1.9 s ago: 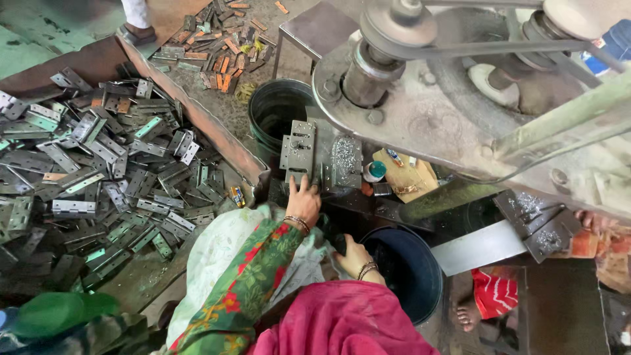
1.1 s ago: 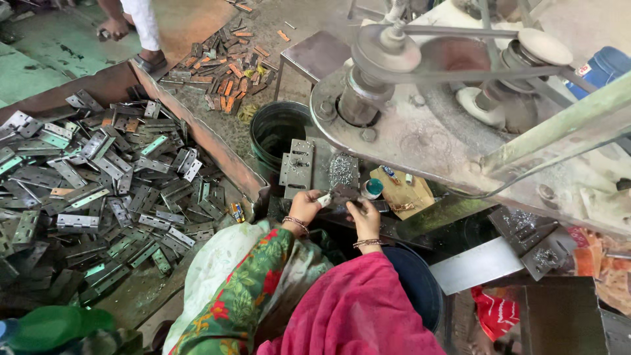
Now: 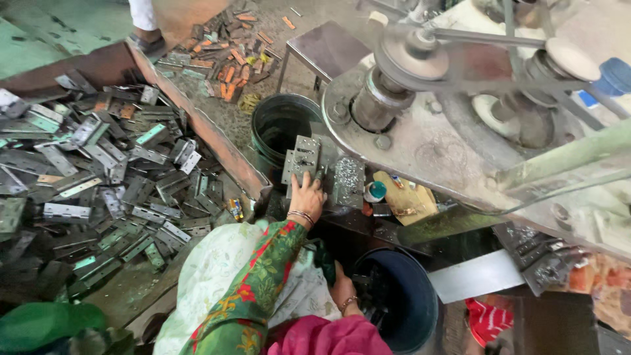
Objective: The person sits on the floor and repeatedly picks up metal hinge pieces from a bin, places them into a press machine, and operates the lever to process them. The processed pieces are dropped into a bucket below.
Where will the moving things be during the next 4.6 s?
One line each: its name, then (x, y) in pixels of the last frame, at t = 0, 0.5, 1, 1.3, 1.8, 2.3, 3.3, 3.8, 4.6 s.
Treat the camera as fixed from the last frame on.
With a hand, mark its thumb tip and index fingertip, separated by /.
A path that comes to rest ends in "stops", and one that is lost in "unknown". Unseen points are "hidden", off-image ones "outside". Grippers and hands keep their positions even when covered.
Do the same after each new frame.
dark steel hinge: (323, 177) (323, 164) (325, 157) (320, 154) hidden hidden hidden hidden hidden
dark steel hinge: hidden hidden hidden hidden hidden (175, 229) (233, 161) (330, 188) (328, 174)
green-wrapped lever handle: (325, 262) (325, 264) (332, 266) (327, 263) (339, 256) (344, 255) (337, 249) (338, 253) (342, 257)
left hand: (324, 195)/(319, 192) (320, 185)/(318, 178) (322, 183)/(320, 180) (320, 178)/(316, 175) (248, 188)/(247, 178) (188, 235)/(170, 230) (245, 172)/(224, 148) (332, 214)/(330, 205) (328, 194)/(324, 192)
right hand: (324, 273)/(334, 250) (326, 278)/(338, 254) (330, 278)/(341, 256) (325, 276)/(336, 253) (341, 271)/(349, 252) (344, 271)/(354, 251) (338, 268)/(348, 249) (335, 266)/(348, 245) (338, 270)/(349, 251)

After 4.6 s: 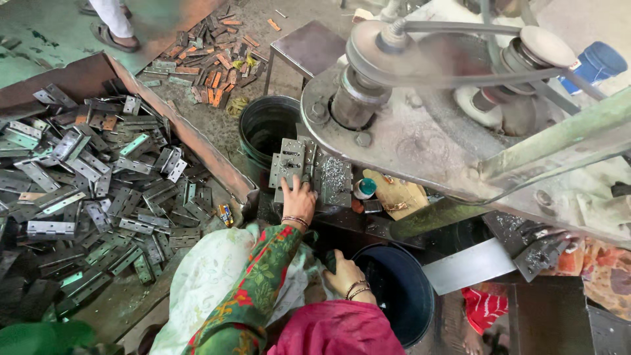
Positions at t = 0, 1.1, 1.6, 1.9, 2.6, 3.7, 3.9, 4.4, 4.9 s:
dark steel hinge: (313, 176) (311, 175) (314, 172) (308, 166) (310, 158) stops
green-wrapped lever handle: (329, 259) (328, 269) (323, 262) (325, 265) (325, 265) (324, 263) (322, 267) (326, 266) (316, 262)
left hand: (313, 195)/(310, 194) (313, 197)/(309, 195) (312, 198)/(310, 195) (305, 188)/(305, 186) (307, 184)/(304, 180) (312, 185)/(307, 177) (313, 186)/(306, 176) (313, 187)/(309, 179) (310, 182)/(308, 176)
right hand: (326, 273)/(337, 253) (325, 278)/(336, 256) (322, 277)/(328, 253) (321, 278)/(331, 257) (322, 277)/(331, 257) (323, 275)/(333, 254) (322, 280)/(333, 256) (323, 276)/(334, 255) (314, 272)/(321, 251)

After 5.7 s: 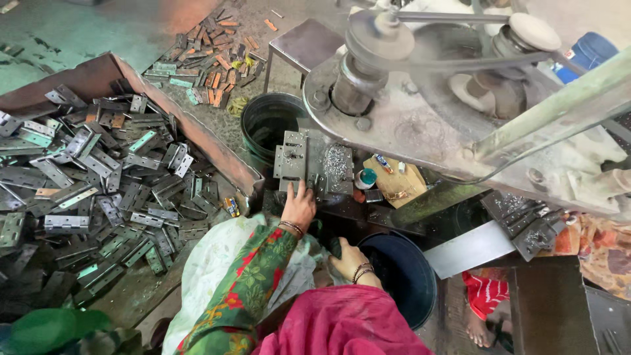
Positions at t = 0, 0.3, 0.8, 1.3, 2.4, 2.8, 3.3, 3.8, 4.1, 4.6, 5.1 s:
dark steel hinge: (313, 187) (314, 185) (338, 199) (319, 178) (314, 171) (315, 163) (313, 154) hidden hidden hidden hidden
green-wrapped lever handle: (334, 247) (336, 248) hidden hidden (333, 259) (327, 258) (322, 258) (341, 244) (341, 239) stops
left hand: (313, 207)/(311, 199) (312, 207)/(312, 198) (323, 198)/(318, 194) (304, 184)/(303, 174) (316, 185)/(312, 182) (314, 181)/(311, 176) (313, 174)/(310, 168) (281, 161)/(278, 151) (196, 217)/(189, 210) (175, 255)/(156, 248) (162, 263)/(149, 264)
right hand: (331, 258)/(341, 238) (332, 260)/(342, 241) (346, 211)/(353, 199) (320, 202)/(317, 190) (331, 264)/(339, 242) (323, 267)/(331, 245) (319, 266)/(330, 245) (337, 259)/(346, 241) (341, 254)/(349, 236) stops

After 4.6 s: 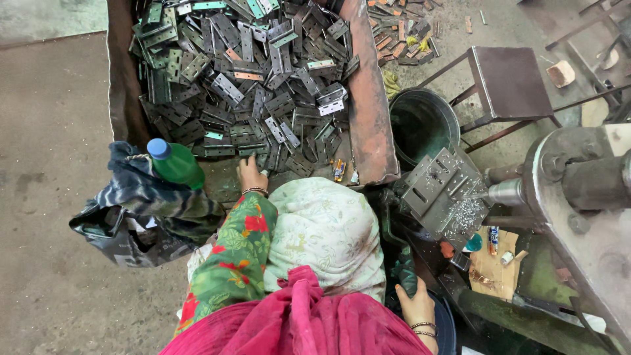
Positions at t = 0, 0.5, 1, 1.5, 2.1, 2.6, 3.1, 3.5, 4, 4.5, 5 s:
dark steel hinge: hidden hidden hidden (244, 163) (413, 192) (424, 204) (436, 190) (438, 187) stops
green-wrapped lever handle: (405, 272) (409, 271) (410, 270) (408, 269) (394, 273) (394, 277) (390, 274) (378, 270) (377, 270) (389, 271) (394, 267)
left hand: (262, 172)/(254, 156) (251, 173)/(242, 165) (254, 176)/(248, 164) (253, 177)/(250, 161) (415, 193)/(421, 178) (420, 222)/(418, 211) (426, 208)/(423, 204) stops
right hand: (398, 286)/(415, 277) (401, 285)/(418, 276) (402, 284)/(419, 274) (399, 283)/(417, 273) (386, 280)/(404, 270) (385, 280)/(406, 270) (380, 280)/(400, 272) (371, 279)/(391, 269) (366, 278)/(388, 268) (380, 280)/(399, 267) (385, 279)/(406, 267)

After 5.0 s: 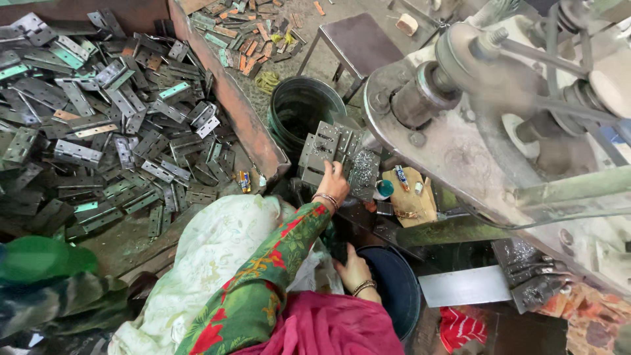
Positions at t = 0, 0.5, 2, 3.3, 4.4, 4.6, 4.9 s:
green-wrapped lever handle: (338, 248) (329, 256) (322, 256) (335, 252) (324, 257) (334, 252) (325, 259)
right hand: (334, 262)/(349, 243) (327, 266)/(341, 246) (320, 269)/(334, 247) (331, 264)/(343, 246) (324, 266)/(333, 244) (332, 267)/(346, 246) (320, 262)/(336, 242)

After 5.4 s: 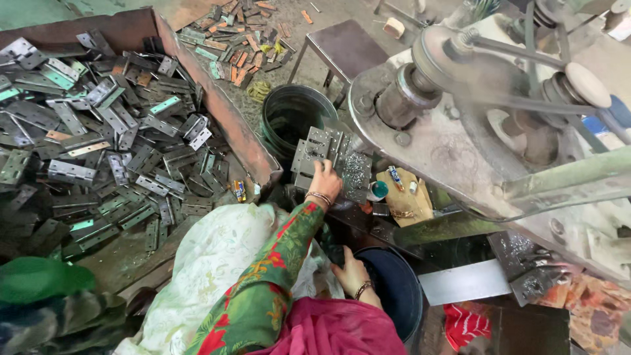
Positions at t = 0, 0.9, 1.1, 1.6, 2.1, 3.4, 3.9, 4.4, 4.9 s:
dark steel hinge: (336, 158) (336, 155) (333, 155) (338, 161) (327, 188) (343, 194) (329, 189) (330, 174) (329, 171)
green-wrapped lever handle: (335, 253) (326, 268) (328, 261) (325, 269) (339, 255) hidden (331, 245) (336, 258) (324, 269)
left hand: (336, 185)/(332, 181) (328, 183)/(326, 179) (328, 181)/(325, 176) (331, 181)/(329, 178) (326, 205)/(323, 202) (323, 186)/(319, 178) (326, 199)/(321, 196) (327, 190)/(323, 187) (324, 187)/(322, 182)
right hand: (334, 267)/(345, 247) (327, 279)/(339, 257) (326, 278)/(337, 257) (321, 278)/(334, 255) (335, 266)/(345, 249) (353, 203)/(359, 200) (340, 228)/(342, 218) (331, 270)/(345, 247) (322, 278)/(333, 257)

